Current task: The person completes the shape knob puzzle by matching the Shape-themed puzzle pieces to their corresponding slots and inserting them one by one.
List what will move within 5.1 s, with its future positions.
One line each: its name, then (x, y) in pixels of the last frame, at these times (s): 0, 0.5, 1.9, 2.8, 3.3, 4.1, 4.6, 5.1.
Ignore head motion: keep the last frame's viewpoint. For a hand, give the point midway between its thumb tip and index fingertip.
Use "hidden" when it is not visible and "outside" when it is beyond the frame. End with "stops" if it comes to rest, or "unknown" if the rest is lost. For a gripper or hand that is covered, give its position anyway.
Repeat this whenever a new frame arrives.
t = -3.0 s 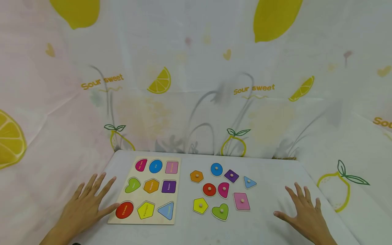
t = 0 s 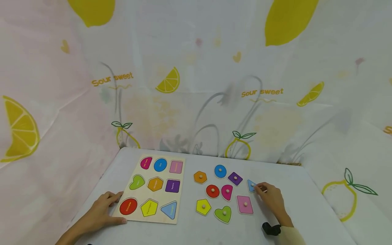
light blue triangle puzzle piece: (252, 186) (253, 185) (251, 184) (237, 187) (231, 188) (222, 190) (216, 193) (210, 195)
right hand: (253, 188) (253, 186) (249, 184) (235, 188) (230, 188) (219, 191) (213, 193) (208, 194)

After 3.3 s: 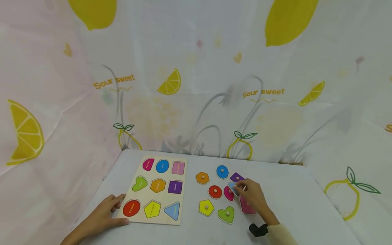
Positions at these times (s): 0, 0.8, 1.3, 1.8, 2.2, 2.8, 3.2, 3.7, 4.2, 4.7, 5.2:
light blue triangle puzzle piece: (234, 188) (224, 191) (219, 193) (213, 195) (207, 197) (197, 199) (190, 202) (181, 208) (173, 212) stops
right hand: (232, 188) (222, 191) (216, 193) (211, 195) (205, 197) (194, 200) (187, 202) (178, 207) (170, 211) (167, 212) (167, 213)

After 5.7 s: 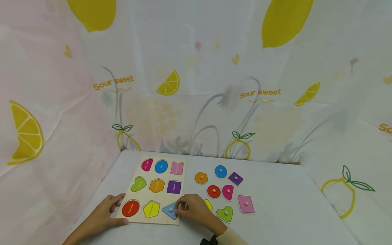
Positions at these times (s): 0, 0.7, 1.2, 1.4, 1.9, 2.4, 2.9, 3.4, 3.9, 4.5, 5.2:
yellow pentagon puzzle piece: (207, 206) (207, 206) (204, 208) (204, 207) (204, 207) (203, 207) (198, 203) (191, 201) (185, 201) (178, 201) (171, 203)
right hand: (171, 211) (200, 207) (202, 208) (202, 208) (201, 208) (200, 208) (195, 204) (187, 202) (182, 202) (174, 201) (168, 203)

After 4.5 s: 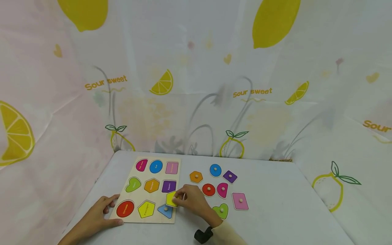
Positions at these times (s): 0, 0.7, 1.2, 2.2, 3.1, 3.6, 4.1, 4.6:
yellow pentagon puzzle piece: (173, 199) (167, 201) (164, 202) (159, 207) (150, 210) (148, 211) stops
right hand: (169, 200) (163, 202) (161, 204) (156, 210) (147, 212) (145, 212) stops

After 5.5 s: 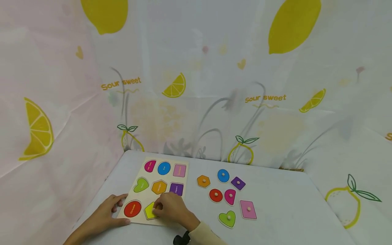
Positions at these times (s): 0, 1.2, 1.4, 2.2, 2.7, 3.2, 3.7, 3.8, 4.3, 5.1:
red circle puzzle piece: (216, 195) (216, 195) (216, 195) (216, 195) (215, 196) (216, 195) (213, 195) (212, 194) (205, 195) (194, 196)
right hand: (150, 212) (170, 200) (184, 196) (215, 194) (213, 196) (212, 196) (210, 196) (209, 196) (202, 196) (191, 197)

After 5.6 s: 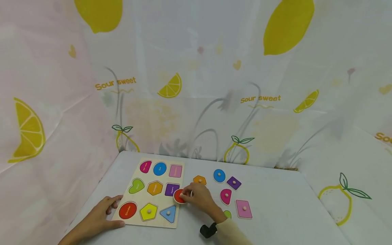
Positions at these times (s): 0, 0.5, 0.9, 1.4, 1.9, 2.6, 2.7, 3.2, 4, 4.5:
red circle puzzle piece: (180, 196) (173, 195) (167, 195) (157, 200) (149, 204) (136, 210) (135, 210) (133, 211) (129, 210) (127, 210)
right hand: (177, 197) (171, 196) (164, 197) (154, 201) (147, 205) (134, 211) (132, 211) (131, 211) (126, 209) (123, 212)

